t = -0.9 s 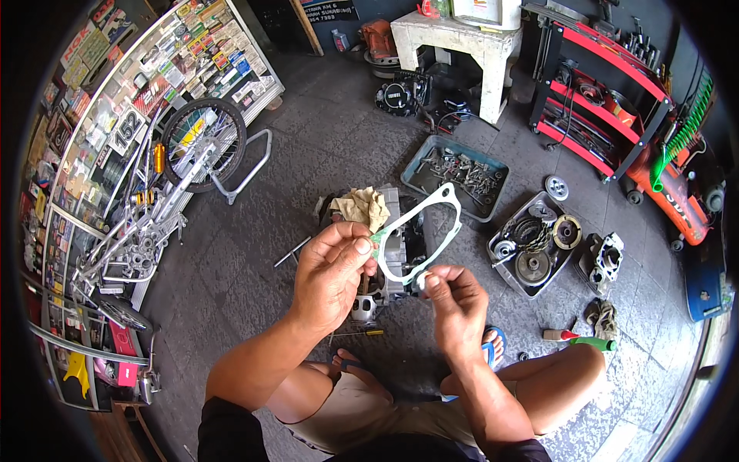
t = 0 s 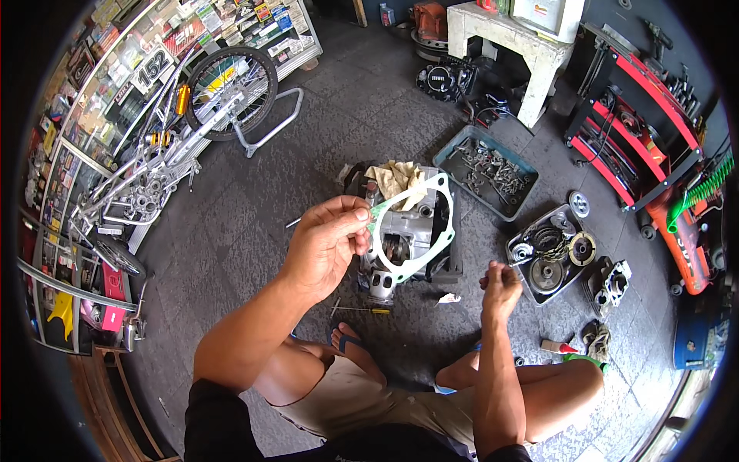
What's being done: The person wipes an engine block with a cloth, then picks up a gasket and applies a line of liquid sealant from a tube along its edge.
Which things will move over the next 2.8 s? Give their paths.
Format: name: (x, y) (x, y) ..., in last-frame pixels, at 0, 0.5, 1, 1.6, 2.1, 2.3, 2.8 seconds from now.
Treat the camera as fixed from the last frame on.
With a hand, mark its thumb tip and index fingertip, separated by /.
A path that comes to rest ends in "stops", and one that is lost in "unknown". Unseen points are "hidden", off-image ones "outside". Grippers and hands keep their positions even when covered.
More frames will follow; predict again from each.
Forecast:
pale green gasket: (411, 229) (424, 232) (425, 236) (349, 215) (324, 165) (329, 171) (277, 193)
thin bluish metallic gasket: (515, 262) (534, 229) (545, 219) (442, 209) (341, 189) (353, 198) (381, 215)
left hand: (365, 211)/(370, 209) (375, 217)/(380, 215) (378, 219)/(385, 220) (328, 209)/(333, 213) (323, 186)/(334, 186) (326, 186)/(339, 190) (297, 195)/(308, 203)
right hand: (496, 262)/(494, 268) (515, 242)/(510, 251) (521, 239)/(521, 234) (464, 232)/(470, 225) (347, 195)/(344, 180) (351, 195)/(347, 185) (418, 184)/(422, 184)

